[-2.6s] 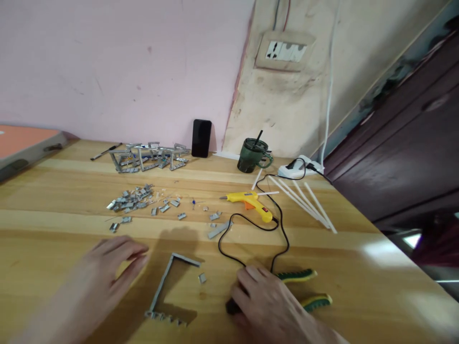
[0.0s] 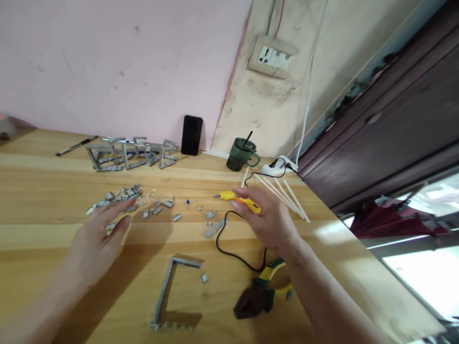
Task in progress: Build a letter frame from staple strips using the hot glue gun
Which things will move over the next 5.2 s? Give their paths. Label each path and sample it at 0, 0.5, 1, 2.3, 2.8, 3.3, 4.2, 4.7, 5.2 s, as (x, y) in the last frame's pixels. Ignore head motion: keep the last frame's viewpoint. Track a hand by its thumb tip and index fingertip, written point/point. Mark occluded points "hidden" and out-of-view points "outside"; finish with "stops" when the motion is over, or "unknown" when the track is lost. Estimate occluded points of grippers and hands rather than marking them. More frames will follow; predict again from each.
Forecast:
long straight staple strip: (214, 228) (223, 226) (224, 217) (214, 221) (179, 233) (167, 228) (179, 232) (186, 221) (189, 234)
left hand: (131, 216)/(133, 203) (124, 212)/(126, 206) (123, 212)/(127, 208) (124, 214)/(127, 206) (152, 231)/(151, 216) (149, 224)/(152, 221) (131, 210)/(136, 211) (133, 211)/(137, 211) (120, 206)/(124, 204)
right hand: (234, 200)/(231, 192) (229, 246)/(219, 242) (250, 233)/(235, 230) (226, 218)/(222, 219) (190, 234)/(192, 232) (187, 219)/(190, 207) (189, 234)/(186, 235) (196, 224)/(192, 223) (199, 236)/(196, 235)

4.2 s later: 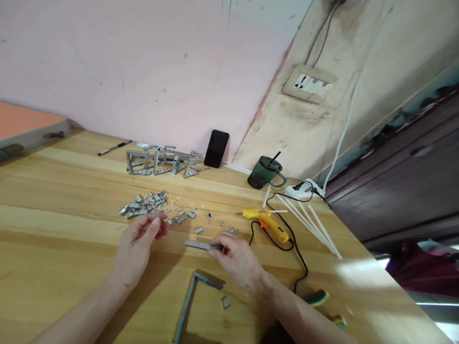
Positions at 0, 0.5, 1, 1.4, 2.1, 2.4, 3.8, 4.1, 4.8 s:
long straight staple strip: (202, 246) (211, 235) (210, 249) stops
left hand: (165, 216)/(165, 218) (166, 218)/(166, 217) (154, 211)/(155, 208) (145, 206)/(147, 201) (138, 205)/(137, 198) (138, 226)/(139, 224) (173, 254)/(175, 249) (176, 255)/(178, 248) (163, 241)/(169, 236)
right hand: (211, 249)/(208, 249) (220, 240)/(216, 237) (219, 253)/(216, 251) (240, 233)/(237, 235) (254, 230)/(252, 235) (248, 234)/(248, 243) (172, 203)/(168, 207) (155, 218)/(149, 219) (184, 227)/(173, 221)

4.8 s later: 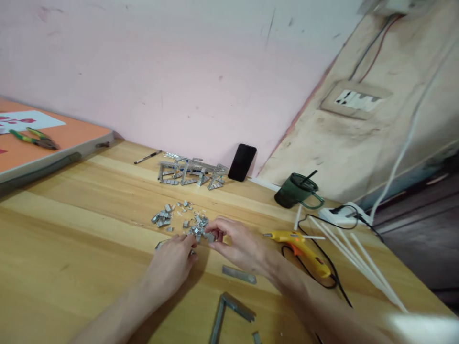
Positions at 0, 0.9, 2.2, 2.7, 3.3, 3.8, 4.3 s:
short staple piece: (210, 237) (213, 262) (220, 274) (211, 260) (215, 260) (219, 267) hidden
yellow hot glue gun: (300, 246) (300, 246) hidden (291, 240) (279, 242) (278, 247) (278, 248)
left hand: (190, 254)/(195, 249) (213, 268)/(219, 261) (219, 277)/(219, 274) (211, 268)/(208, 257) (217, 267)/(211, 257) (224, 274)/(215, 266) unknown
right hand: (214, 244)/(204, 236) (214, 271)/(205, 241) (281, 240)/(273, 239) (287, 248)/(299, 246) (289, 262)/(298, 245) (293, 269)/(298, 251) (291, 270)/(298, 253)

